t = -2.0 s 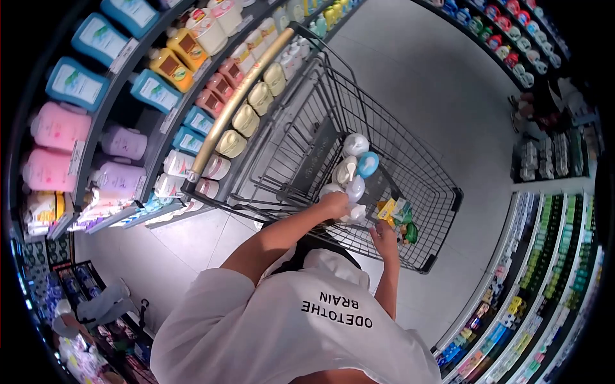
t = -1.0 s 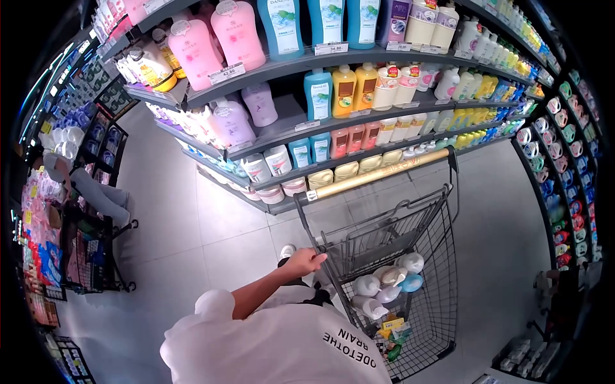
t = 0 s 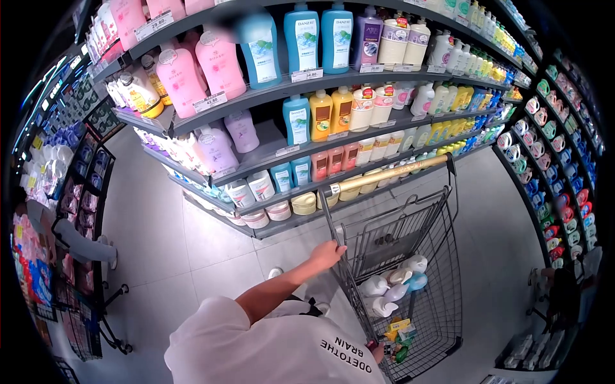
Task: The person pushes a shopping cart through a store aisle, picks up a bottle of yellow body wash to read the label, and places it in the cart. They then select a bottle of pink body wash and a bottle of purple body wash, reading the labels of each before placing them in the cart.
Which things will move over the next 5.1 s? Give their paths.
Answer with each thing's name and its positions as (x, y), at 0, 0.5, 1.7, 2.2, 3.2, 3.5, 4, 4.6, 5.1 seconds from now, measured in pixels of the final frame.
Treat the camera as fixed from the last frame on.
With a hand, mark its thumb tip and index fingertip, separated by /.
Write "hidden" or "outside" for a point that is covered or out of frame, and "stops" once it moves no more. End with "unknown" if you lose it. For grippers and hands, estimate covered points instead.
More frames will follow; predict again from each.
metal shopping cart with gold handle: (402, 267) (424, 257) (460, 224) (464, 219) (467, 210) (465, 211) (462, 214) (453, 213) (456, 210)
left hand: (344, 247)/(334, 254) (382, 234)/(372, 242) (431, 198)/(423, 209) (438, 185)/(431, 195) (441, 179)/(435, 189) (439, 180)/(434, 190) (436, 185)/(430, 196) (435, 191)/(428, 201) (436, 186)/(429, 196)
right hand: (384, 342)/(373, 342) (414, 327)/(405, 326) (463, 280)/(456, 279) (463, 271)/(457, 268) (469, 261)/(461, 259) (466, 263)/(459, 261) (465, 268)/(458, 265) (463, 275)/(452, 277) (463, 271)/(453, 273)

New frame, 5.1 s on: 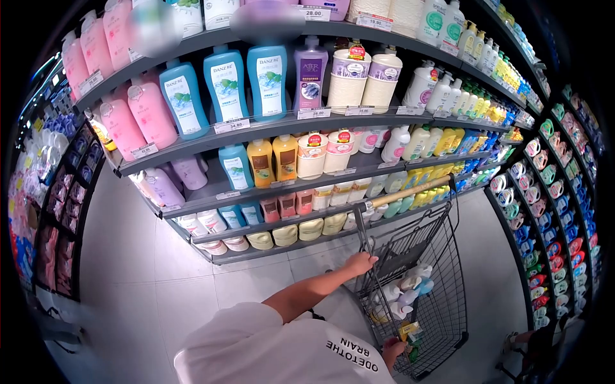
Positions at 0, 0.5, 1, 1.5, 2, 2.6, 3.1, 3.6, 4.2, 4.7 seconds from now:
left hand: (377, 257)/(367, 266) (380, 251)/(374, 257) (380, 251)/(374, 254) (378, 253)/(372, 258) (379, 253)/(372, 258) (379, 252)/(372, 259) (343, 277)/(339, 282) (243, 312)/(246, 313) (255, 205)/(265, 205) (258, 188)/(269, 188)
right hand: (406, 341)/(397, 339) (412, 335)/(404, 332) (412, 333)/(402, 332) (411, 336)/(397, 332) (412, 337)/(396, 333) (413, 336)/(395, 335) (413, 337)/(393, 335) (391, 332)/(380, 330) (316, 251)/(313, 255) (323, 288)/(320, 292)

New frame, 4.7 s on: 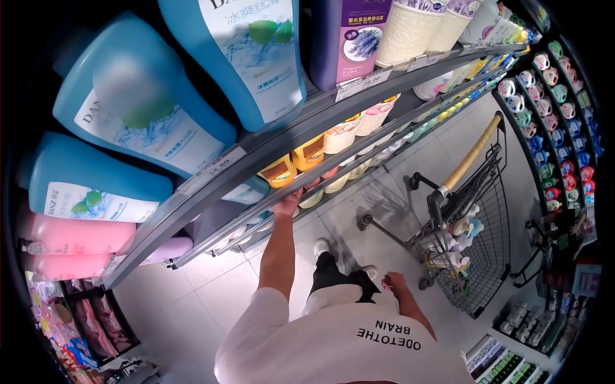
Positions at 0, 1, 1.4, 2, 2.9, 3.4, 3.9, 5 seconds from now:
pink rose body wash pump bottle: (296, 190) (293, 203) (295, 202) (295, 199) (353, 255) (404, 273) (448, 255) (466, 259)
left hand: (273, 184)/(286, 176) (290, 200)/(292, 199) (293, 205)/(293, 200) (296, 207)/(296, 200) (333, 307)/(338, 291) (370, 295)/(394, 267) (432, 253)/(434, 229) (477, 324)/(474, 256)
right hand: (386, 273)/(384, 277) (349, 236)/(349, 241) (353, 251)/(351, 255) (380, 261)/(377, 264) (401, 239)/(372, 239) (449, 263)/(425, 265) (496, 302)/(477, 259) (466, 341)/(490, 290)

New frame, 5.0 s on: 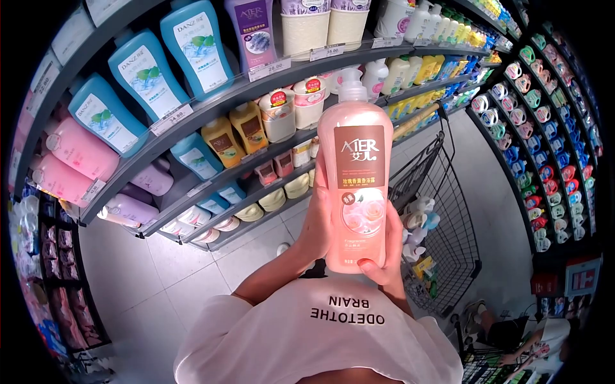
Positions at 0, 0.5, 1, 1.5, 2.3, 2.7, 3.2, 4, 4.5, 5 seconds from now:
left hand: (318, 186)/(326, 147) (324, 189)/(326, 146) (324, 188)/(326, 144) (325, 184)/(326, 144) (339, 184)/(326, 150) (341, 190)/(328, 148) (341, 189)/(331, 147) (340, 191)/(327, 144) (345, 193)/(327, 145) (345, 186)/(331, 146)

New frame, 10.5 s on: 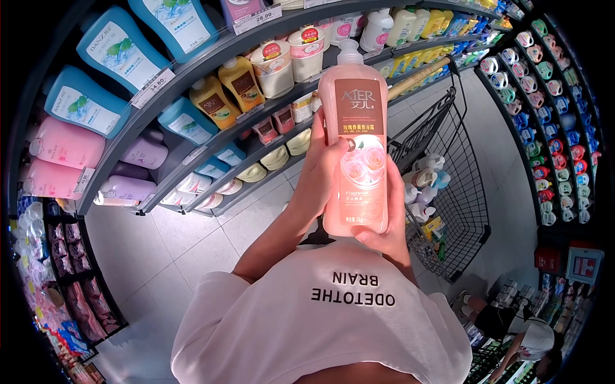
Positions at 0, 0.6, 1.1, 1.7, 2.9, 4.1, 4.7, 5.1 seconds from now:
left hand: (345, 140)/(334, 105) (336, 137)/(333, 106) (314, 122)/(339, 111) (321, 122)/(348, 117) (351, 127)/(353, 114) (348, 178)/(346, 123) (338, 182)/(337, 117) (337, 181)/(334, 116)
right hand: (358, 233)/(384, 157) (353, 233)/(381, 159) (354, 228)/(381, 155) (399, 225)/(381, 159) (399, 203)/(353, 183) (395, 208)/(344, 185) (402, 207)/(340, 181) (401, 204)/(336, 180)

